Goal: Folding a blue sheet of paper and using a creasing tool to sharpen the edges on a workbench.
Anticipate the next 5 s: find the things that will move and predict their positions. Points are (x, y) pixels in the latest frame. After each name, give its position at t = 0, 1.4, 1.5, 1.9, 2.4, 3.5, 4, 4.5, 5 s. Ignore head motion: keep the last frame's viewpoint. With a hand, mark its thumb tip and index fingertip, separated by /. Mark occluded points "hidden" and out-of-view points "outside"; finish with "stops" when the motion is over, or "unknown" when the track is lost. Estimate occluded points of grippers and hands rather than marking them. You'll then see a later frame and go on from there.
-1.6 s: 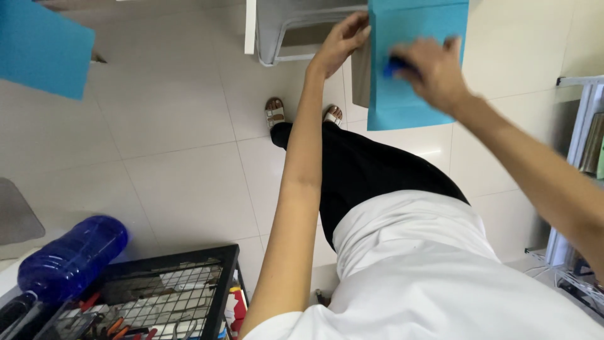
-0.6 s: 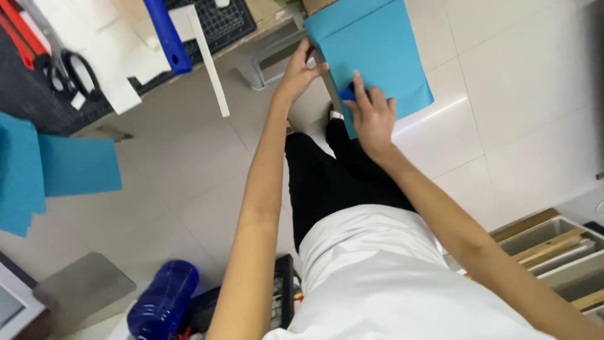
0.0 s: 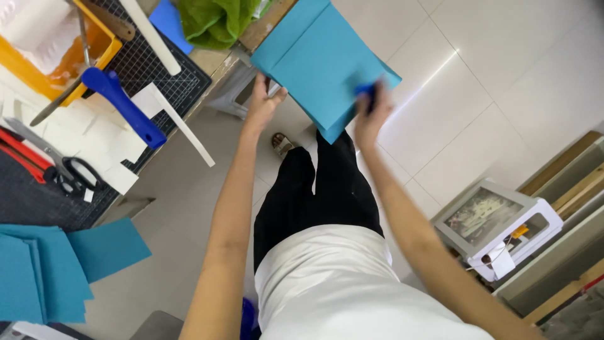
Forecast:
blue paper sheet wrapped on a cardboard box: (326, 68) (321, 68) (323, 67) (314, 70) (314, 80) (321, 64) (319, 67) (324, 69) (328, 60)
blue squeegee creasing tool with black edge: (367, 93) (281, 102) (263, 76) (308, 127) (241, 69) (310, 118) (318, 35) (318, 15) (312, 99)
left hand: (289, 86)/(269, 60) (283, 84)/(276, 70) (282, 84)/(275, 76) (278, 85)/(272, 71) (273, 81)/(270, 68) (283, 79)/(277, 69) (280, 77)/(268, 56) (282, 80)/(273, 63) (285, 77)/(272, 58)
right hand: (361, 97)/(378, 80) (282, 104)/(269, 97) (264, 81)/(246, 75) (325, 114)/(288, 125) (253, 73)/(225, 76) (312, 116)/(294, 113) (326, 48)/(314, 41) (321, 29)/(308, 1) (325, 103)/(308, 85)

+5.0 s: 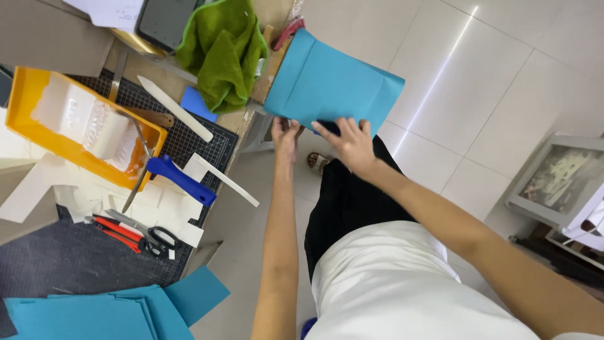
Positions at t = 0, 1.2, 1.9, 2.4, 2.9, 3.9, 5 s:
blue paper sheet wrapped on a cardboard box: (332, 87) (330, 96) (328, 95) (329, 101) (357, 92) (331, 88) (329, 84)
blue squeegee creasing tool with black edge: (327, 127) (378, 94) (303, 29) hidden hidden (398, 30) (387, 40)
left hand: (299, 115)/(284, 102) (295, 121)/(289, 113) (292, 116)/(281, 104) (337, 110)/(312, 99) (318, 128)/(294, 122) (298, 141)/(283, 130) (305, 128)/(285, 118)
right hand: (339, 127)/(319, 117) (381, 94)/(382, 79) (309, 33)/(298, 18) (380, 99)/(378, 109) (396, 76)/(391, 93) (366, 21)/(369, 44) (360, 45)/(379, 36)

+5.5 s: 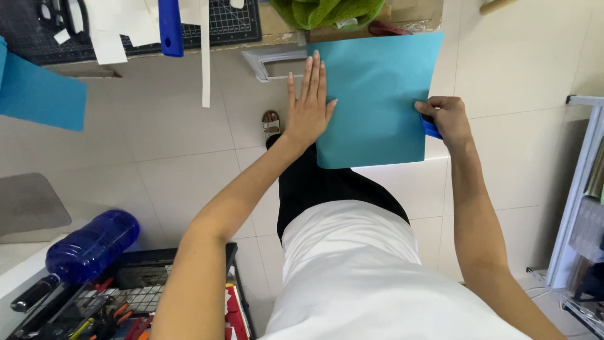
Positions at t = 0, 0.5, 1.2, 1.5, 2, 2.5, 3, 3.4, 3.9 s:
blue paper sheet wrapped on a cardboard box: (373, 101) (371, 102) (364, 103) (355, 109) (367, 109) (368, 111) (369, 109) (371, 113) (374, 111)
blue squeegee creasing tool with black edge: (432, 127) (424, 155) (419, 160) (416, 159) (416, 107) (365, 94) (364, 93) (367, 96) (369, 96)
left hand: (337, 97)/(323, 63) (358, 97)/(335, 66) (389, 112)/(376, 80) (391, 108)/(401, 77) (346, 103)/(334, 79) (316, 97)/(305, 83) (317, 63)/(320, 73) (320, 49)/(320, 68) (333, 146)/(323, 157)
right hand: (415, 105)/(438, 116) (431, 110)/(423, 132) (427, 120)/(411, 124) (421, 125)/(402, 124) (409, 92)/(420, 83) (357, 84)/(377, 62) (356, 85)/(376, 63) (358, 89)/(376, 67) (363, 89)/(377, 68)

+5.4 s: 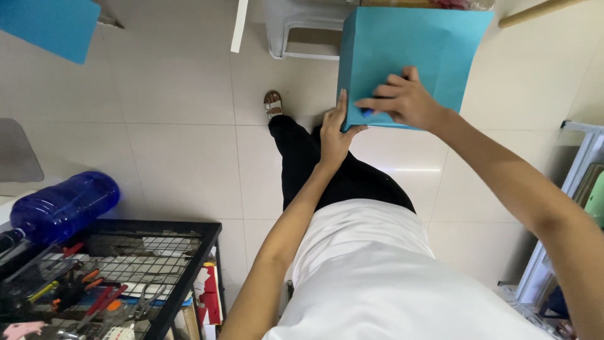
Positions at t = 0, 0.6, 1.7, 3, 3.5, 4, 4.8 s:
blue paper sheet wrapped on a cardboard box: (408, 66) (412, 58) (410, 69) (422, 53) (427, 64) (425, 68) (433, 68)
blue squeegee creasing tool with black edge: (370, 110) (351, 117) (361, 13) (400, 23) (386, 76) (387, 111) (434, 115)
left hand: (368, 126)/(344, 91) (367, 115)/(348, 87) (373, 52)/(344, 30) outside/(392, 24) (392, 7)/(373, 18) (398, 6)/(371, 24) (444, 84)/(454, 74)
right hand: (365, 109)/(353, 102) (359, 112)/(341, 113) (364, 8)/outside (392, 31)/(410, 12) (396, 94)/(415, 72) (379, 114)/(397, 111) (431, 116)/(446, 107)

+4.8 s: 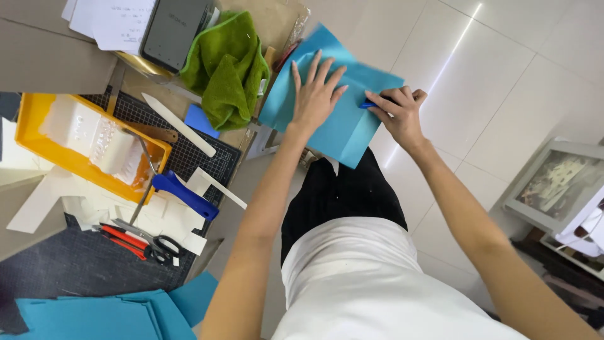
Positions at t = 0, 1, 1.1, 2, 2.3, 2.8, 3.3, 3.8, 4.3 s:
blue squeegee creasing tool with black edge: (371, 103) (329, 86) (308, 76) (317, 80) (306, 55) (285, 96) (302, 119) (318, 81) (302, 73)
left hand: (347, 86)/(345, 69) (319, 96)/(292, 81) (320, 97)/(293, 82) (315, 84)/(306, 60) (302, 64)/(297, 37) (278, 107)/(280, 79) (304, 134)/(281, 111) (302, 123)/(277, 123) (273, 126)/(303, 110)
right hand: (371, 103)/(367, 93) (338, 89)/(322, 89) (313, 77)/(299, 77) (332, 128)/(342, 82) (333, 125)/(345, 83) (332, 127)/(343, 85) (289, 122)/(280, 109) (316, 88)/(318, 66) (310, 79)/(299, 62)

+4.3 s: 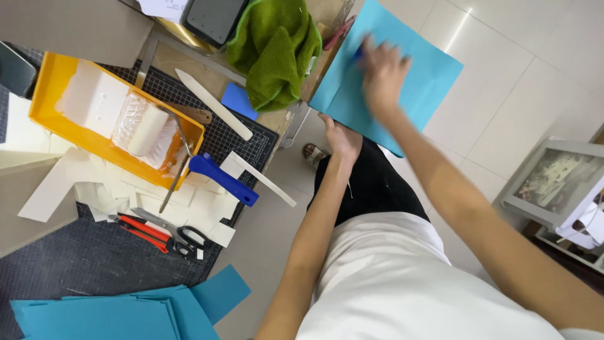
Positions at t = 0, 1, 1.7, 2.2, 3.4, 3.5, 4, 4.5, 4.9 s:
blue paper sheet wrapped on a cardboard box: (385, 77) (385, 76) (388, 74) (388, 72) (385, 70) (386, 70) (391, 72) (399, 75) (401, 81)
blue squeegee creasing tool with black edge: (361, 54) (349, 69) (333, 107) (343, 117) (333, 112) (333, 112) (365, 107) (397, 103) (428, 90)
left hand: (320, 111)/(349, 95) (321, 108)/(321, 101) (317, 102)/(317, 96) (325, 99)/(320, 100) (318, 106)/(334, 95) (319, 105)/(333, 95) (326, 105)/(335, 91) (346, 98)/(305, 114) (343, 107)/(363, 68)
right hand: (368, 61)/(363, 42) (355, 73)/(353, 51) (346, 98)/(334, 82) (353, 121)/(332, 118) (372, 128)/(356, 131) (350, 113)/(333, 117) (382, 123)/(363, 134) (406, 111)/(399, 89) (427, 103)/(433, 85)

